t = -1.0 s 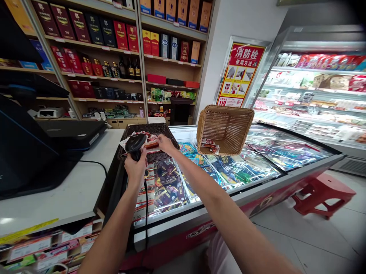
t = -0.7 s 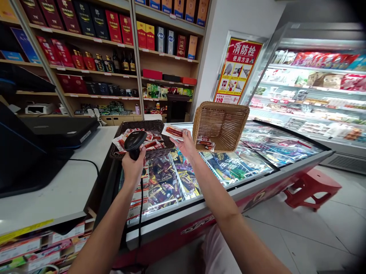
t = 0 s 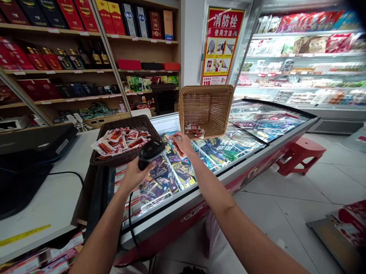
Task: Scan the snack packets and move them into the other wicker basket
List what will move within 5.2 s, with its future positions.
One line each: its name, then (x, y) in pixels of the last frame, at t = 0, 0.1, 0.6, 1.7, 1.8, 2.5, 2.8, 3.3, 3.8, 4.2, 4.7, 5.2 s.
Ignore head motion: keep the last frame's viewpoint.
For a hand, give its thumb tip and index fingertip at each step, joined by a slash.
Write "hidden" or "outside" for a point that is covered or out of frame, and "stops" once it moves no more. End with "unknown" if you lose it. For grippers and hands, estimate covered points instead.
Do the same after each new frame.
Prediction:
black barcode scanner: (150, 152) (152, 153) (147, 151) (95, 145) (63, 147) (79, 169) (117, 170) (128, 173) (141, 179) (154, 178) (160, 173) (164, 169)
red and white snack packet: (178, 148) (176, 149) (174, 144) (201, 123) hidden hidden hidden hidden hidden hidden hidden hidden
red and white snack packet: hidden hidden hidden hidden hidden (129, 134) (147, 141) (169, 150) (178, 154) (179, 153) (181, 152) (195, 137)
left hand: (156, 162)/(146, 166) (157, 163)/(148, 167) (154, 161)/(146, 163) (117, 147)/(108, 154) (86, 146)/(77, 154) (97, 171)/(93, 177) (130, 177)/(124, 182) (142, 181)/(135, 187) (154, 191)/(144, 194) (164, 189)/(156, 195) unknown
right hand: (169, 135)/(172, 139) (167, 140)/(170, 141) (173, 149)/(177, 145) (201, 126)/(203, 121) (179, 123)/(179, 118) (128, 133)/(130, 136) (151, 138)/(152, 140) (170, 150)/(175, 150) (175, 153)/(178, 148) (179, 153)/(179, 148) (182, 153)/(183, 150) (197, 138)/(199, 137)

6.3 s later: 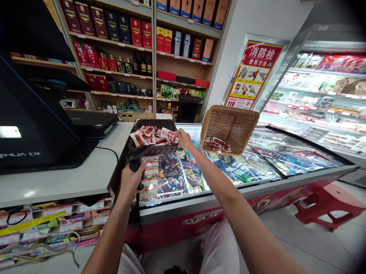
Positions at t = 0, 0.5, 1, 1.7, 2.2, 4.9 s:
black barcode scanner: (136, 158) (161, 156) (165, 158) (171, 163) (169, 148) (144, 143)
red and white snack packet: (169, 135) (187, 148) (192, 155) (198, 164) (197, 151) hidden
left hand: (148, 160)/(141, 167) (173, 162)/(163, 166) (177, 165)/(167, 168) (181, 171)/(171, 173) (178, 157)/(170, 158) (155, 147)/(150, 151)
right hand: (174, 132)/(175, 136) (196, 144)/(197, 150) unknown

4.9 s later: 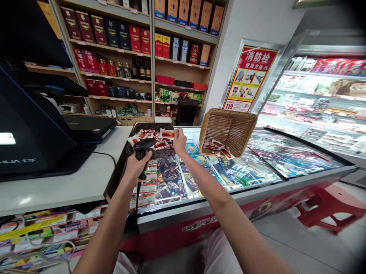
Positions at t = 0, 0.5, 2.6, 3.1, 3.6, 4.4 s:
black barcode scanner: (142, 148) (178, 148) (115, 153) (154, 150) (164, 152) (166, 155)
red and white snack packet: (168, 134) (198, 136) hidden hidden hidden hidden
red and white snack packet: hidden hidden (153, 138) (183, 141) (177, 162) (184, 168)
left hand: (154, 152)/(148, 156) (188, 157)/(179, 159) (130, 153)/(123, 158) (166, 154)/(158, 157) (181, 157)/(170, 159) (181, 163)/(169, 162)
right hand: (176, 131)/(172, 132) (209, 136)/(203, 136) (153, 137)/(155, 138) (185, 146)/(189, 149) (183, 172)/(183, 177) (181, 163)/(184, 160)

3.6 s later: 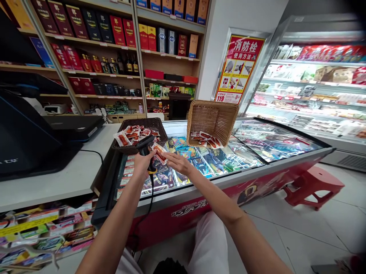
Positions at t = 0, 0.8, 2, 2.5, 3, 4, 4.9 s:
black barcode scanner: (145, 145) (148, 148) (166, 152) (168, 150) (116, 151) (124, 155) (169, 153)
red and white snack packet: (160, 154) (166, 159) (184, 145) (186, 145) (199, 134) hidden hidden
red and white snack packet: hidden hidden hidden hidden hidden (156, 137) (191, 143)
left hand: (161, 149)/(152, 152) (162, 154)/(151, 155) (172, 158)/(167, 163) (175, 157)/(168, 161) (130, 151)/(125, 159) (137, 155)/(132, 162) (178, 159)/(170, 163)
right hand: (165, 163)/(165, 167) (163, 154)/(167, 152) (188, 144)/(191, 145) (189, 144)/(193, 146) (191, 131)/(193, 129) (157, 132)/(164, 132) (194, 142)/(200, 144)

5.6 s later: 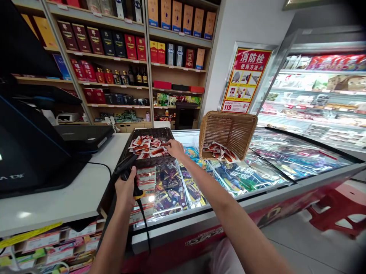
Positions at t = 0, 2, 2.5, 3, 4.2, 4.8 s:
black barcode scanner: (126, 167) (191, 168) (155, 165) (135, 168) (162, 157) (164, 158)
red and white snack packet: (165, 145) (206, 156) hidden hidden hidden hidden
left hand: (140, 165)/(134, 173) (199, 178)/(189, 181) (168, 166)/(159, 173) (147, 167)/(143, 177) (173, 159)/(166, 165) (175, 161)/(168, 166)
right hand: (167, 147)/(167, 145) (211, 156)/(213, 156) unknown

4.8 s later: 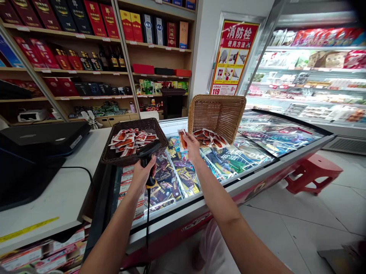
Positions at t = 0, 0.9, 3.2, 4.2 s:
black barcode scanner: (148, 154) (159, 155) (139, 149) (160, 164)
red and white snack packet: hidden hidden (172, 142) (183, 160)
left hand: (160, 156)/(154, 162) (166, 164)/(159, 169) (151, 156)/(144, 159) (165, 177)/(156, 175)
right hand: (182, 134)/(183, 133) (177, 140)/(180, 139) (178, 145)/(175, 147) (186, 154)/(183, 156)

